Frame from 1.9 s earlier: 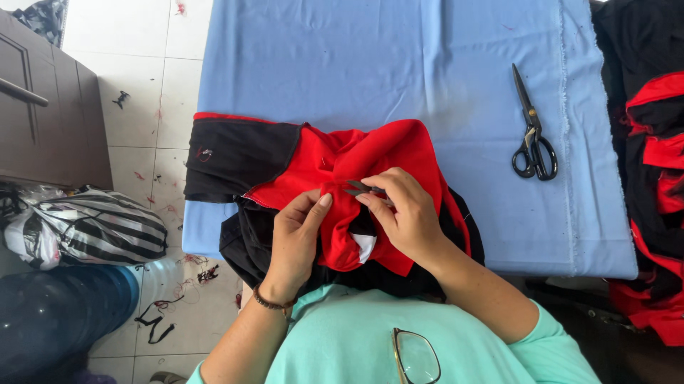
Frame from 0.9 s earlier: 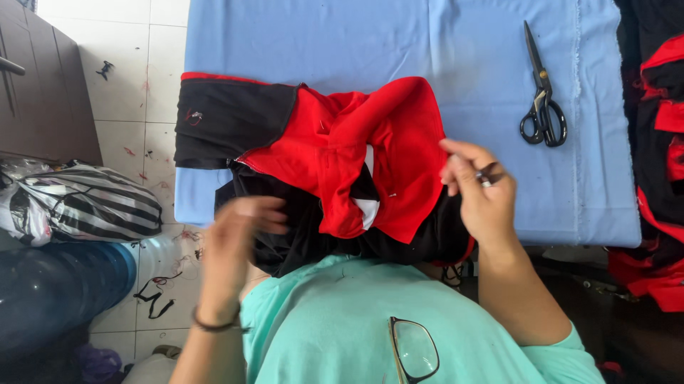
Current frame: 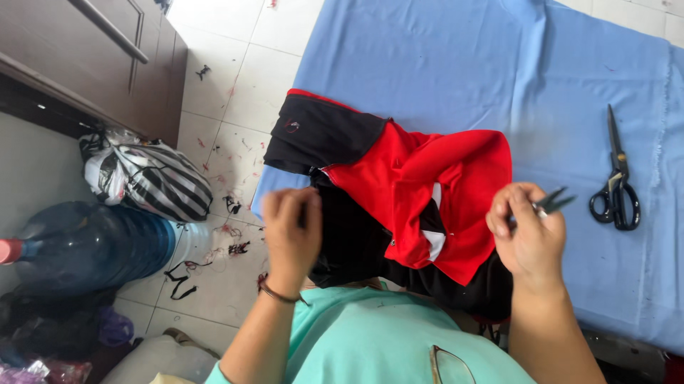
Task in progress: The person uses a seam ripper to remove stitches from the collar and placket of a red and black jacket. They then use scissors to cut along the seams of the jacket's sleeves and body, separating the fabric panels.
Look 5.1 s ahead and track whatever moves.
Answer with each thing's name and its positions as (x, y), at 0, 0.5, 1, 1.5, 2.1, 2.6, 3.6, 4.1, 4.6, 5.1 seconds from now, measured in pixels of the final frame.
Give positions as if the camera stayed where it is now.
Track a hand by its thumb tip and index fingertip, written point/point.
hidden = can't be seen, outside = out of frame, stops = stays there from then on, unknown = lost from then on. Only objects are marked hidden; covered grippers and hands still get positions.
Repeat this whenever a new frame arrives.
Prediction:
red and black jacket: (390, 197) (390, 197) (390, 197) (396, 200) (409, 200) (410, 172) (411, 122) (428, 114) (430, 117) (442, 102)
small white-handled thread snips: (543, 206) (566, 238) (506, 260) (492, 251) (570, 220) (550, 248) (515, 295) (528, 274) (542, 250) (558, 223)
left hand: (313, 197)/(313, 191) (198, 186)/(207, 185) (341, 211)/(346, 214) (382, 232)/(398, 225) (355, 128)/(352, 145) unknown
right hand: (513, 190)/(509, 204) (542, 219)/(539, 231) (469, 259)/(481, 221) (467, 246)/(467, 236) (542, 211)/(547, 209) unknown

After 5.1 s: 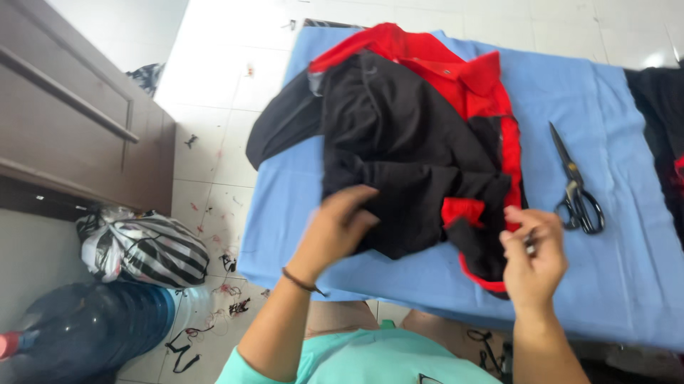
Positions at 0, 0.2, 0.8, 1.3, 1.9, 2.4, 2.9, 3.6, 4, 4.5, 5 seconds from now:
red and black jacket: (406, 149) (393, 149) (410, 159) (421, 165) (420, 163) (420, 165) (411, 171) (410, 176) (411, 176) (409, 185) (409, 185)
small white-handled thread snips: (530, 245) (456, 229) (461, 241) (463, 245) (455, 254) (378, 232) (375, 236) (380, 253) (383, 251) (352, 240) (378, 236)
left hand: (359, 216)/(362, 189) (295, 165)/(290, 153) (285, 112)/(268, 85) (308, 197)/(314, 179) (348, 198)/(342, 196) (280, 205)/(283, 208) (117, 281)/(124, 279) (295, 228)/(293, 229) (165, 294)/(162, 291) (226, 279)/(228, 282) (278, 292)/(259, 286)
right hand: (506, 227)/(512, 211) (438, 221)/(438, 207) (440, 231)/(439, 226) (442, 231)/(440, 228) (427, 236)/(430, 230) (356, 235)/(362, 231) (353, 240)/(358, 239) (357, 254)/(361, 249) (360, 251)/(364, 246) (329, 245)/(322, 232) (353, 240)/(349, 238)

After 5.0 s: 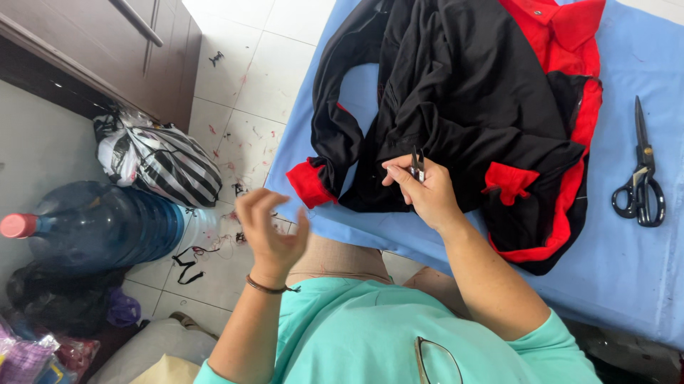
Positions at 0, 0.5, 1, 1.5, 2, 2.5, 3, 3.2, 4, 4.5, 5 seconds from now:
red and black jacket: (465, 117) (465, 117) (457, 114) (477, 106) (482, 117) (488, 118) (472, 111) (472, 111) (477, 113) (466, 111) (466, 108)
small white-handled thread snips: (418, 167) (423, 171) (563, 204) (445, 216) (682, 282) outside (649, 208) (648, 219) outside outside outside
large black tailor's scissors: (644, 161) (644, 161) (644, 161) (644, 161) (644, 161) (644, 161) (644, 161) (644, 161) (646, 166) (592, 221) (558, 261)
left hand: (302, 204)/(286, 192) (256, 224)/(260, 219) (348, 209)/(347, 210) (359, 186)/(365, 182) (291, 137)/(303, 114) (384, 102)/(388, 100) (338, 78)/(335, 79) (415, 212)/(413, 214) (419, 189)/(410, 199) (442, 211)/(450, 203) (469, 211)/(481, 207)
right hand: (389, 167)/(385, 164) (399, 170)/(393, 167) (541, 197)/(546, 179) (429, 217)/(436, 208) (651, 251)/(660, 254) (682, 257)/outside (617, 204)/(640, 187) (629, 211)/(652, 200) (630, 197)/(641, 195) (500, 266)/(531, 252) (491, 278)/(511, 280)

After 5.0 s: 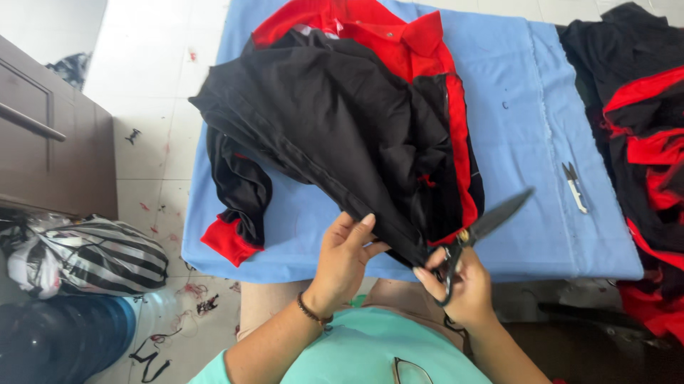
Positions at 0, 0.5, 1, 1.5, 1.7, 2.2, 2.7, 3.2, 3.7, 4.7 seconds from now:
red and black jacket: (342, 128) (351, 140) stops
large black tailor's scissors: (466, 237) (448, 268) (430, 262) (427, 262) (426, 260) (421, 259) (418, 257) (414, 257) (409, 255) (402, 250)
left hand: (371, 218)/(381, 211) (377, 236)/(381, 231) (379, 243)/(376, 244) (382, 245)/(375, 244) (383, 245)/(375, 244) (376, 237)/(375, 231) (378, 241)/(372, 245) (365, 234)/(361, 247) (373, 241)/(369, 238) (367, 240)/(362, 232)
right hand: (419, 271)/(435, 267) (431, 317)/(473, 304) (426, 301)/(460, 297) (423, 301)/(458, 300) (422, 298)/(457, 298) (419, 297)/(454, 297) (416, 298)/(450, 296) (411, 299)/(447, 294) (406, 298)/(441, 290) (399, 295)/(434, 287)

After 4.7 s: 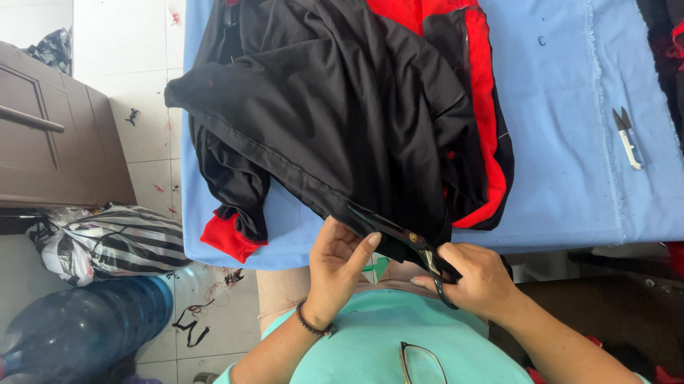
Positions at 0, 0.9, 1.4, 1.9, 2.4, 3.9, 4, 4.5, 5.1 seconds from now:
large black tailor's scissors: (414, 238) (409, 239) (408, 239) (404, 238) (404, 236) (399, 234) (398, 233) (392, 232) (389, 234)
left hand: (373, 235)/(367, 226) (359, 233)/(358, 223) (360, 235)/(357, 222) (351, 231)/(350, 215) (360, 234)/(355, 222) (355, 233)/(348, 224) (356, 234)/(348, 223) (342, 230)/(337, 210) (334, 229)/(332, 217)
right hand: (414, 282)/(452, 271) (412, 281)/(447, 271) (409, 282)/(446, 270) (406, 283)/(444, 269) (406, 279)/(442, 266) (403, 277)/(438, 260) (402, 276)/(437, 260) (400, 275)/(434, 260) (394, 278)/(427, 257)

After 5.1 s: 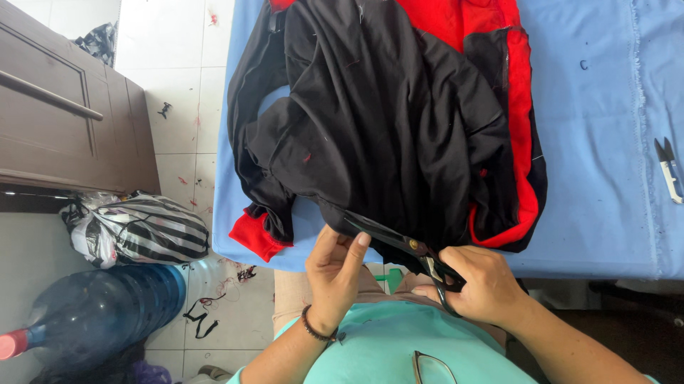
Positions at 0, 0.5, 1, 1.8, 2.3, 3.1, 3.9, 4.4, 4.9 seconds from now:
red and black jacket: (387, 123) (387, 128) (371, 118) (395, 118) (376, 140) (376, 164) (376, 168) (374, 160) (374, 158)
large black tailor's scissors: (414, 245) (418, 236) (462, 177) outside (559, 244) (500, 270) (465, 280) (457, 273) (437, 270)
left hand: (363, 235)/(362, 224) (370, 239)/(363, 222) (352, 201)/(315, 165) (144, 3)/outside (174, 122)/(182, 116) (357, 259)/(364, 262) (378, 270)/(375, 279) (363, 260)/(366, 256) (367, 266)/(368, 262)
right hand: (416, 290)/(452, 272) (416, 283)/(449, 272) (428, 222)/(444, 218) outside (527, 289)/(537, 285) (487, 319)/(520, 308) (468, 298)/(511, 304) (455, 316)/(497, 307) (439, 313)/(478, 302)

